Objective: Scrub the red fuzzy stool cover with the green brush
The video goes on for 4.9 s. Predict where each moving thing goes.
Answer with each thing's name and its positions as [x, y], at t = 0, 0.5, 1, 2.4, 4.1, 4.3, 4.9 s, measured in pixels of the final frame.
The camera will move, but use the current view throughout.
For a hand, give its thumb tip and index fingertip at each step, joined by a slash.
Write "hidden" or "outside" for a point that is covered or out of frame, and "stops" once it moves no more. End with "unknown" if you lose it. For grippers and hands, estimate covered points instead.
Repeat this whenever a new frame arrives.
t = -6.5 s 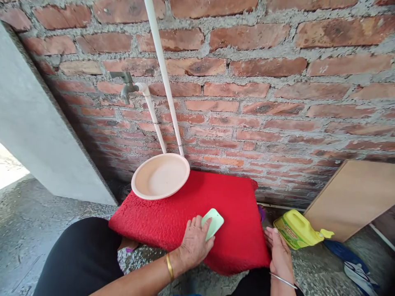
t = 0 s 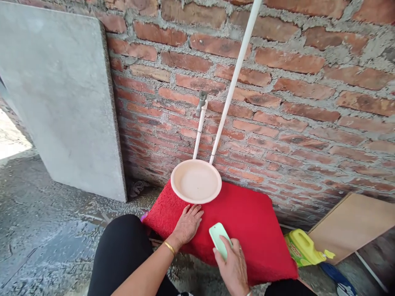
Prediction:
light green scrub brush: [222, 241] [226, 246] [229, 234] [282, 241] [298, 259] [266, 241] [262, 230]
right hand: [218, 248]/[220, 237] [224, 252]/[227, 241] [226, 241]/[229, 232] [273, 238]/[280, 239] [286, 255]/[291, 254] [262, 246]/[264, 242] [255, 231]/[258, 228]

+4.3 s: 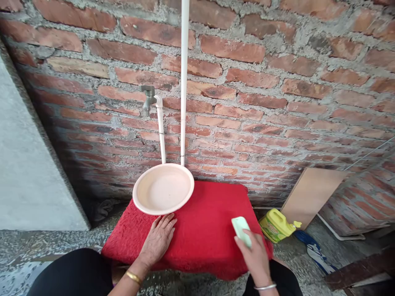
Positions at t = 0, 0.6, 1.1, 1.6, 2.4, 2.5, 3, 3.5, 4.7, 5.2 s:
light green scrub brush: [243, 232] [238, 222] [206, 206] [206, 197] [229, 190] [239, 192] [202, 186] [231, 193] [230, 208] [200, 222]
right hand: [239, 238]/[242, 232] [232, 225]/[235, 220] [202, 212]/[203, 206] [202, 202]/[203, 198] [226, 194]/[229, 192] [233, 192]/[237, 191] [201, 191]/[203, 186] [227, 196]/[231, 194] [228, 214]/[230, 210] [200, 230]/[200, 222]

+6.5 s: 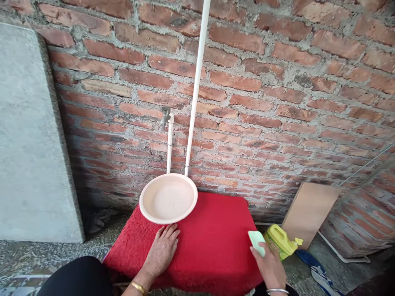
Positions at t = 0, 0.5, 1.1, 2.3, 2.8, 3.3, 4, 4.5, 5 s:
light green scrub brush: [258, 243] [206, 249] [255, 255] [251, 273] [237, 256] [253, 255] [274, 253] [201, 233] [255, 232]
right hand: [253, 246]/[257, 244] [207, 262]/[207, 250] [251, 262]/[255, 257] [250, 285]/[251, 274] [237, 268]/[237, 259] unknown

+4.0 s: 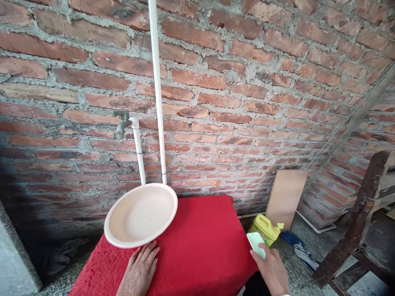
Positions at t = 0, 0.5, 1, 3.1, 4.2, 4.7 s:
light green scrub brush: [258, 245] [184, 244] [239, 228] hidden hidden hidden
left hand: [153, 260]/[159, 249] [152, 261]/[159, 249] [152, 263]/[159, 250] [141, 205]/[139, 209] [146, 199]/[143, 205] [212, 189]/[213, 197]
right hand: [254, 249]/[257, 244] [184, 258]/[183, 246] [236, 232]/[239, 229] unknown

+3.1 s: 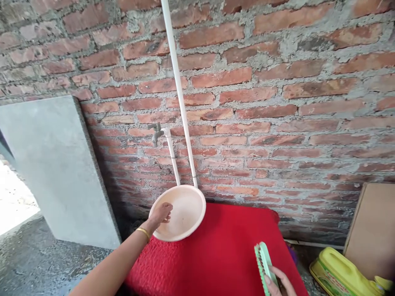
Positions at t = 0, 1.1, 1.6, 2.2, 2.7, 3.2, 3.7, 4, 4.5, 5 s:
light green scrub brush: hidden hidden hidden [249, 249] [256, 241] [227, 234] [226, 224] [260, 229] [218, 209] [272, 216]
left hand: [176, 204]/[174, 208] [179, 199]/[177, 205] [244, 199]/[246, 209] [191, 269]/[201, 260] [178, 269]/[187, 254] [179, 269]/[187, 253] [181, 270]/[187, 253] stops

